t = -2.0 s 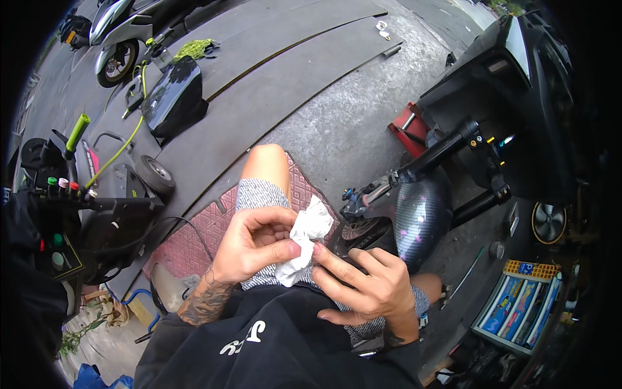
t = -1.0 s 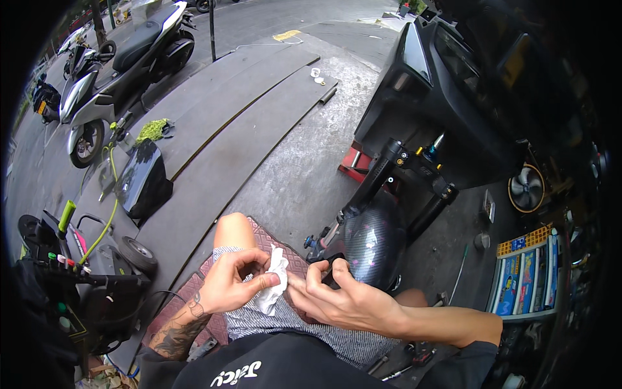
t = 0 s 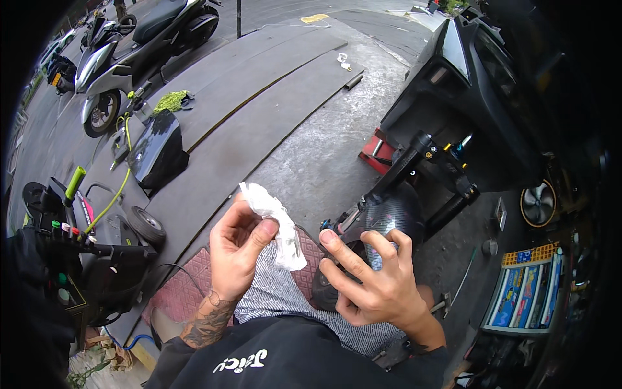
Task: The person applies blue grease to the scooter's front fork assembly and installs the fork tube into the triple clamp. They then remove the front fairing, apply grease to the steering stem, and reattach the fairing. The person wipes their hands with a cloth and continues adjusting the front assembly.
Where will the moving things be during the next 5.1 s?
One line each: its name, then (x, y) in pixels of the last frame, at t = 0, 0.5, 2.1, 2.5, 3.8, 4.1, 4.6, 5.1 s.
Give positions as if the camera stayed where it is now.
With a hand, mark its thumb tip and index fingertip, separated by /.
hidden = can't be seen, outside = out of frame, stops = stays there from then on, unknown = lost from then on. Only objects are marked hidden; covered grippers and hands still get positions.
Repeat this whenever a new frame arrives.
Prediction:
crumpled white tissue: (276, 222) (197, 195) (195, 225) stops
front fork assembly with carbon fender and wheel: (394, 216) (394, 216) (394, 216) (384, 222) (369, 217) (359, 218) (419, 215) (416, 219)
left hand: (270, 226)/(269, 207) (196, 202)/(195, 196) (373, 259)/(363, 232) (379, 311)/(344, 285) (366, 280)/(350, 257) (355, 289)/(341, 271) (443, 233)/(435, 200) (447, 200)/(442, 193)
right hand: (346, 287)/(332, 265) (363, 288)/(368, 253) (459, 207)/(461, 207) (455, 175)/(458, 169) (445, 184)/(447, 176) (447, 182)/(448, 177) (460, 164)/(457, 164) (466, 168)/(459, 169)

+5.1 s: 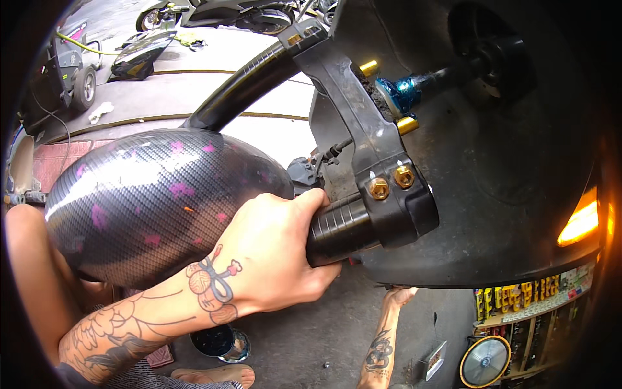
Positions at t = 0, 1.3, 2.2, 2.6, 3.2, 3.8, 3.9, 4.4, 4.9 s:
front fork assembly with carbon fender and wheel: (185, 199) (220, 214) (201, 210) (207, 212) (199, 206) (183, 205) (188, 209) (171, 216) (169, 215)
metal jack crank handle: hidden (376, 274) (379, 289) (373, 279) (394, 285) (378, 284) (374, 280) (403, 282) (380, 292)
left hand: (321, 255)/(314, 227) (272, 234)/(268, 216) (238, 227)/(243, 194) (268, 241)/(266, 223) (249, 235)/(251, 203) (216, 209)/(222, 156) (225, 203)/(223, 163) (191, 184)/(198, 145) (184, 174)/(190, 141)
right hand: (419, 280)/(410, 276) (390, 268)/(376, 267) (352, 298)/(369, 295) (354, 282)/(359, 281) (418, 276)/(416, 263) (371, 287)/(340, 273) (368, 281)/(343, 269) (400, 268)/(395, 269) (346, 290)/(343, 285)

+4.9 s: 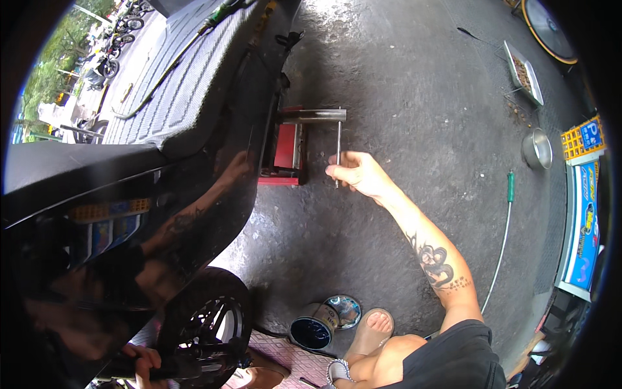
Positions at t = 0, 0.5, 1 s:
front fork assembly with carbon fender and wheel: (190, 336) (194, 341) (166, 345)
metal jack crank handle: (339, 136) (340, 95) (318, 156)
left hand: (136, 358)/(125, 346) (142, 364)/(132, 353) (154, 349)/(136, 337)
right hand: (327, 173)/(328, 166) (344, 66)/(341, 45) (275, 291)/(252, 266)

